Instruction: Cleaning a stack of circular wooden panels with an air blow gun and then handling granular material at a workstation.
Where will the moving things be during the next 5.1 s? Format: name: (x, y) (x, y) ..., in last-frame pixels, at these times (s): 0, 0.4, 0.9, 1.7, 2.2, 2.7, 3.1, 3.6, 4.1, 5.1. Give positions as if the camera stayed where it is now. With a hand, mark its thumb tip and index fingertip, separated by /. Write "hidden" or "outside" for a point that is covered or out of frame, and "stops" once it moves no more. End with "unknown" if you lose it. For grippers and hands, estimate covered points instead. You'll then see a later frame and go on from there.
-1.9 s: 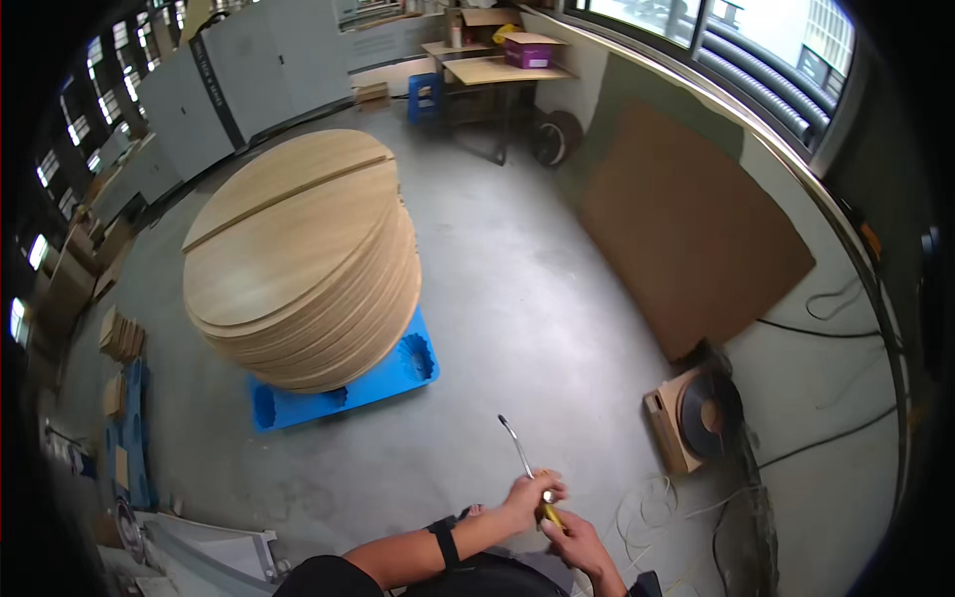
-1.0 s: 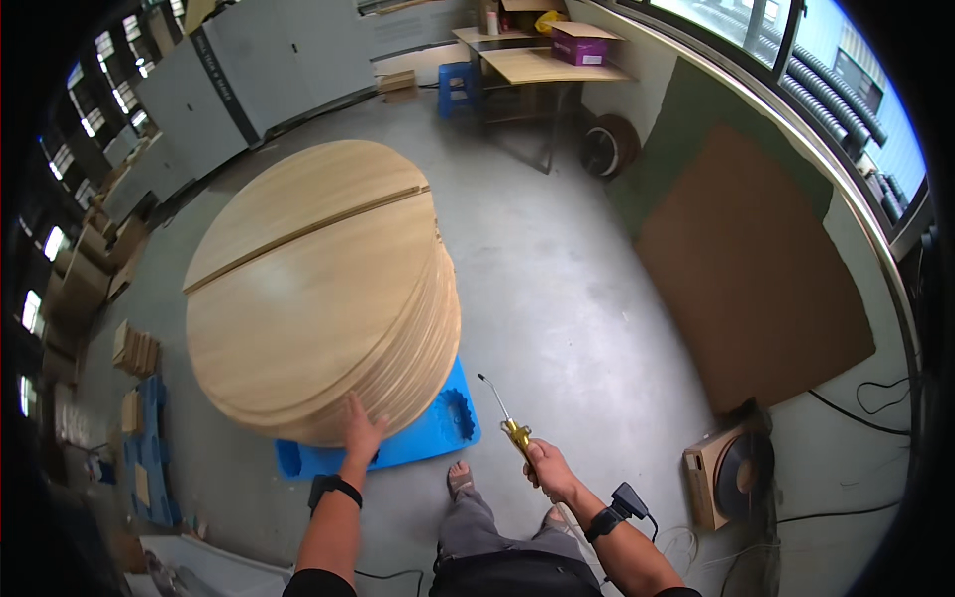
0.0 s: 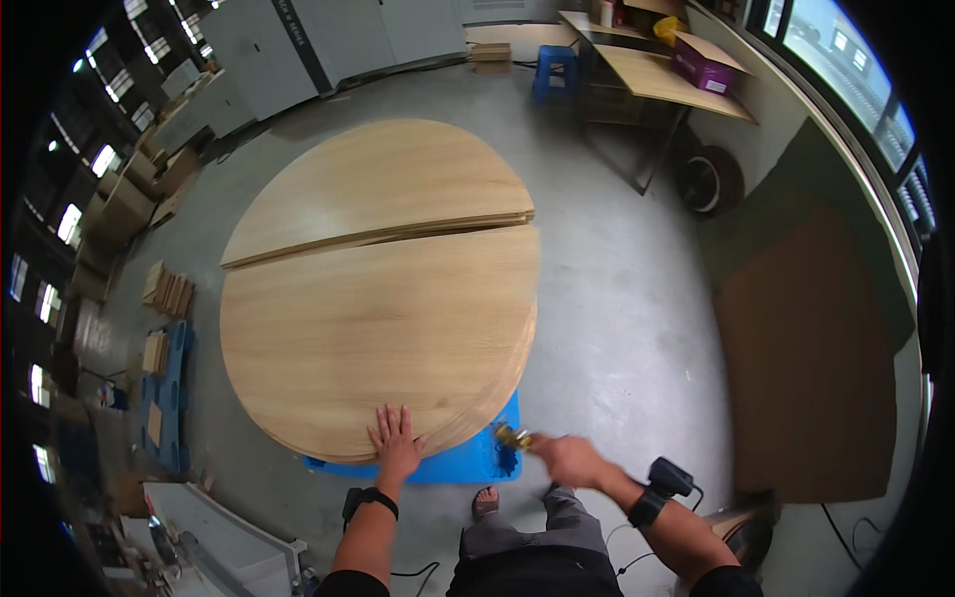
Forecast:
brass air blow gun with hose: (513, 439) (561, 416) (538, 363) (603, 354) (593, 329) (584, 302) (590, 269) (602, 250) (576, 253) (567, 275)
left hand: (425, 439)/(403, 407) (426, 443)/(400, 409) (432, 439)/(405, 407) (522, 316)/(500, 276) (506, 304)/(494, 259) (510, 264)/(489, 225) (514, 251)/(493, 218) (517, 247)/(496, 219) (519, 241)/(501, 214) (510, 261)/(486, 227)
right hand: (537, 451)/(533, 445) (576, 426)/(567, 421) (557, 372)/(554, 372) (621, 356)/(619, 371) (603, 340)/(599, 346) (603, 308)/(593, 316) (611, 267)/(602, 277) (614, 253)/(609, 259) (596, 254)/(588, 267) (581, 277)/(575, 286)

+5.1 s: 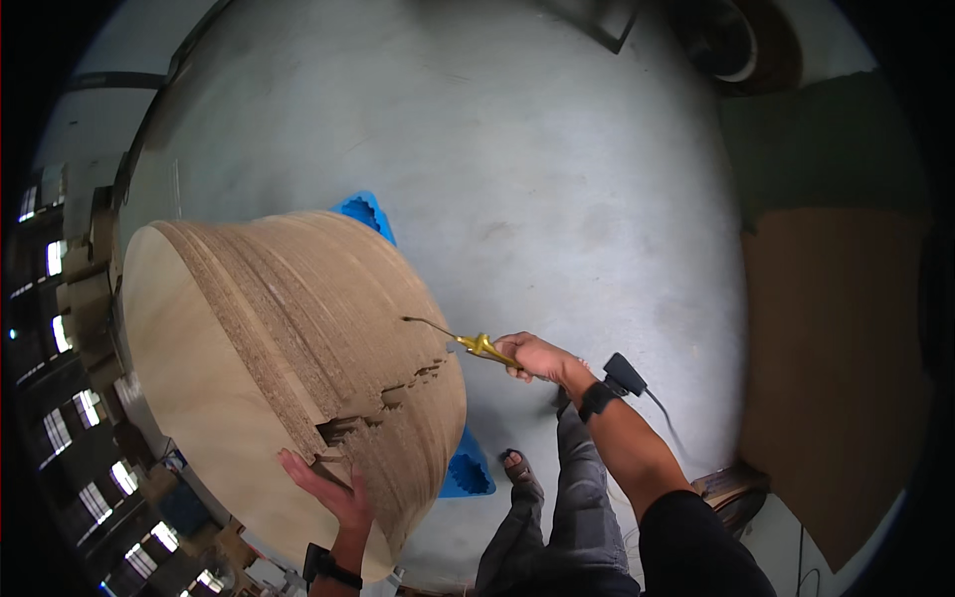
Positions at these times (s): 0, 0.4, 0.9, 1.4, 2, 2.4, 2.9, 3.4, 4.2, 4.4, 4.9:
brass air blow gun with hose: (479, 346) (454, 344) (401, 329) (355, 323) (533, 414) (517, 393) (488, 411) (473, 435) (509, 407) (514, 410) (495, 515)
right hand: (502, 348)/(495, 360) (474, 344)/(467, 359) (425, 343)/(414, 348) (381, 334)/(384, 335) (547, 420)/(547, 425) (530, 397)/(533, 396) (511, 410)/(504, 424) (502, 430)/(496, 421) (524, 421)/(523, 409) (529, 416)/(528, 416) (514, 519)/(503, 524)

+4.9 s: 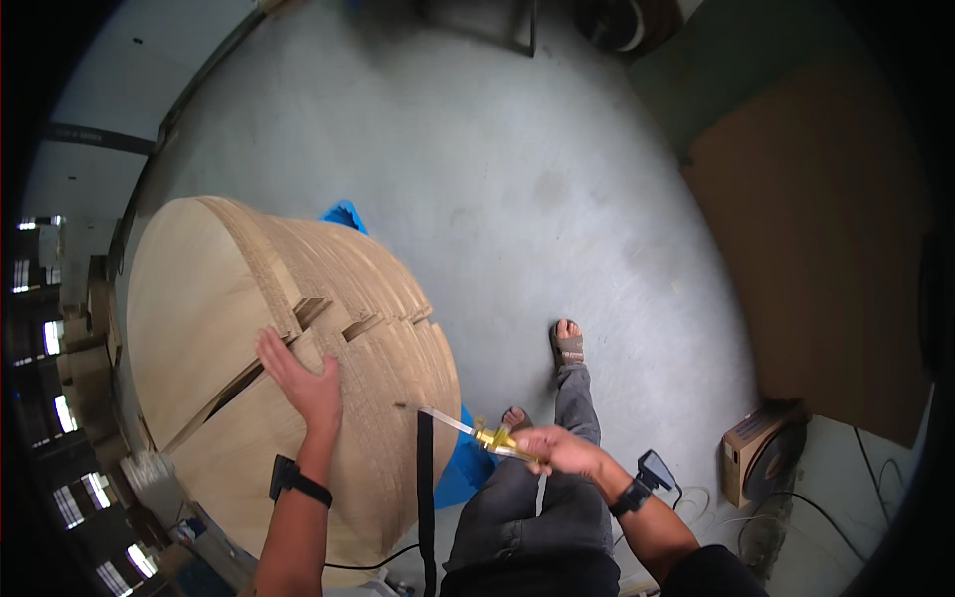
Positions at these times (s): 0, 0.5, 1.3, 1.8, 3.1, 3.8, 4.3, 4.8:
brass air blow gun with hose: (497, 440) (510, 466) (515, 457) (509, 512) (498, 478) (502, 455) (496, 480) (458, 544)
left hand: (323, 357)/(267, 328) (382, 484)/(342, 455) (389, 484)/(347, 463) (381, 489)/(346, 468) (379, 477)/(348, 456) (365, 488)/(339, 466) (364, 487)/(338, 465) (376, 466)/(347, 445)
right hand: (519, 438)/(510, 454) (529, 468)/(525, 482) (528, 477)/(521, 472) (528, 510)/(519, 521) (507, 482)/(499, 490) (510, 456)/(504, 467) (503, 482)/(497, 492) (471, 553)/(457, 551)

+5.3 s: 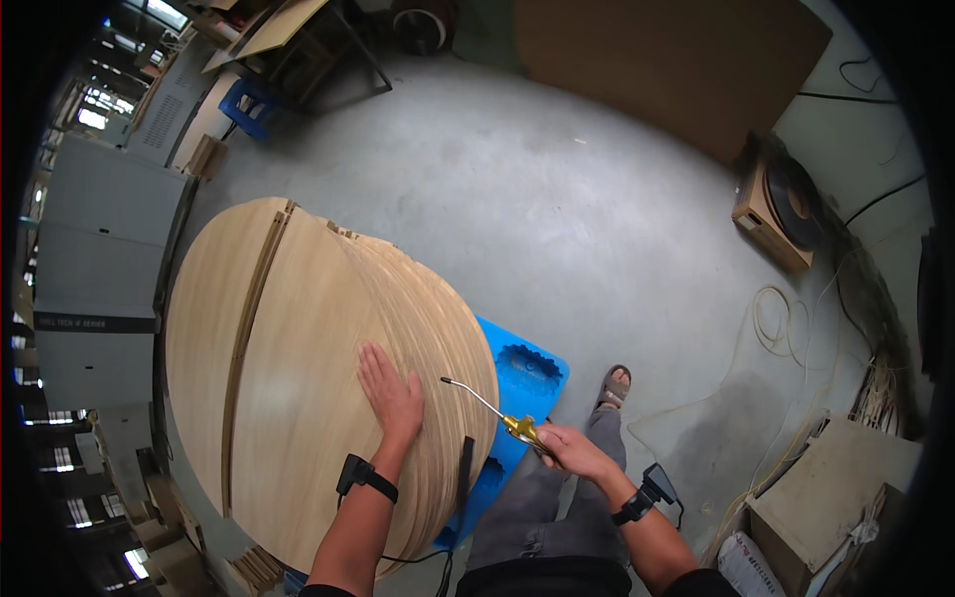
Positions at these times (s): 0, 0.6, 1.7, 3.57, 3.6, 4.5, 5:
brass air blow gun with hose: (521, 430) (539, 436) (538, 392) (513, 518) (521, 511) (505, 535) (526, 475)
left hand: (412, 377)/(371, 348) (409, 379)/(378, 343) (410, 421)/(384, 386) (415, 506)/(395, 479) (415, 510)/(395, 483) (414, 499)/(397, 475) (406, 503)/(388, 480)
right hand: (541, 434)/(532, 451) (555, 439)/(549, 453) (545, 400)/(540, 410) (532, 523)/(523, 528) (535, 518)/(526, 523) (521, 541)/(511, 544) (535, 484)/(528, 493)

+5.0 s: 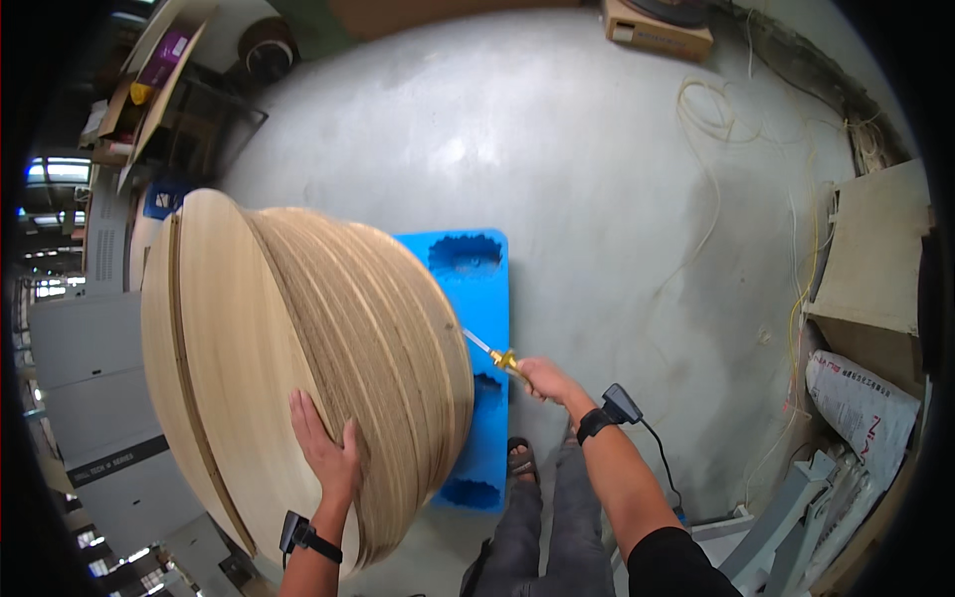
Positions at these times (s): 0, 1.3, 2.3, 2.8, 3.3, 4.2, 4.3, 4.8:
brass air blow gun with hose: (504, 361) (485, 498) (497, 520) (504, 468) (491, 445) (488, 526) (481, 541) (445, 563)
left hand: (346, 427)/(301, 393) (343, 405)/(311, 370) (364, 506)/(346, 489) (356, 510)/(330, 491) (356, 518)/(329, 498) (362, 505)/(342, 490) stops
right hand: (519, 367)/(518, 384) (505, 506)/(497, 513) (510, 523)/(506, 534) (513, 472)/(510, 482) (503, 451)/(496, 460) (501, 531)/(498, 539) (492, 545)/(486, 550) (455, 575)/(453, 571)

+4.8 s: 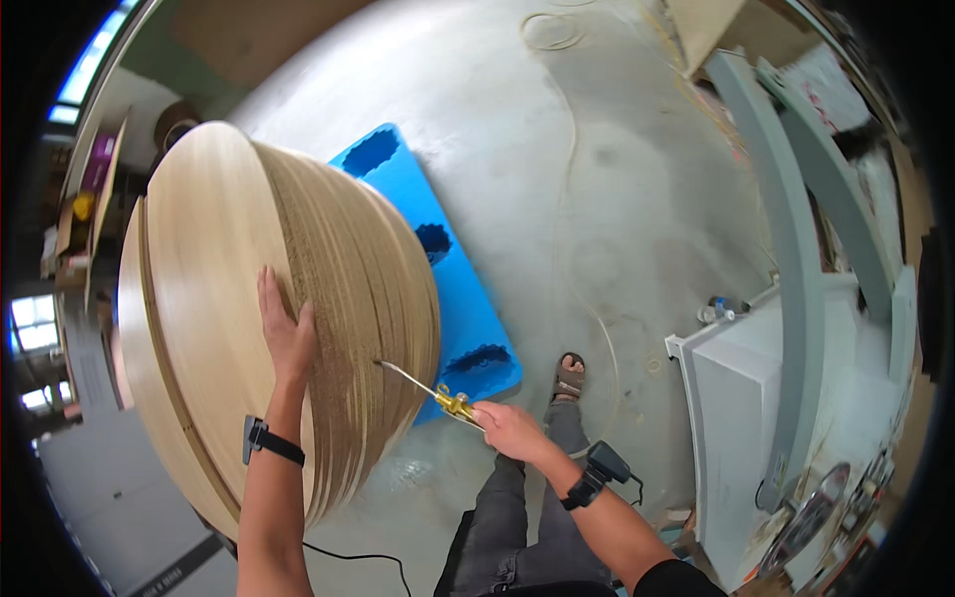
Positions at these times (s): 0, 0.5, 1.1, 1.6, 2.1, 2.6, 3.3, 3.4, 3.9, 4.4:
brass air blow gun with hose: (455, 406) (421, 428) (446, 392) (412, 431) (493, 382) (443, 455) (456, 480) (416, 511) (473, 465) (401, 522)
left hand: (305, 307)/(268, 268) (321, 408)/(289, 374) (319, 403)/(281, 371) (315, 407)/(283, 374) (317, 412)/(289, 378) (315, 414)/(286, 378) (330, 397)/(290, 360) (312, 395)/(273, 360) (320, 486)/(296, 461) (313, 485)/(292, 464)
right hand: (476, 417)/(476, 422) (446, 445)/(445, 436) (467, 404)/(463, 407) (438, 442)/(432, 453) (501, 391)/(503, 401) (464, 463)/(454, 464) (465, 490)/(464, 488) (433, 516)/(428, 522) (476, 474)/(474, 480) (418, 535)/(415, 529)

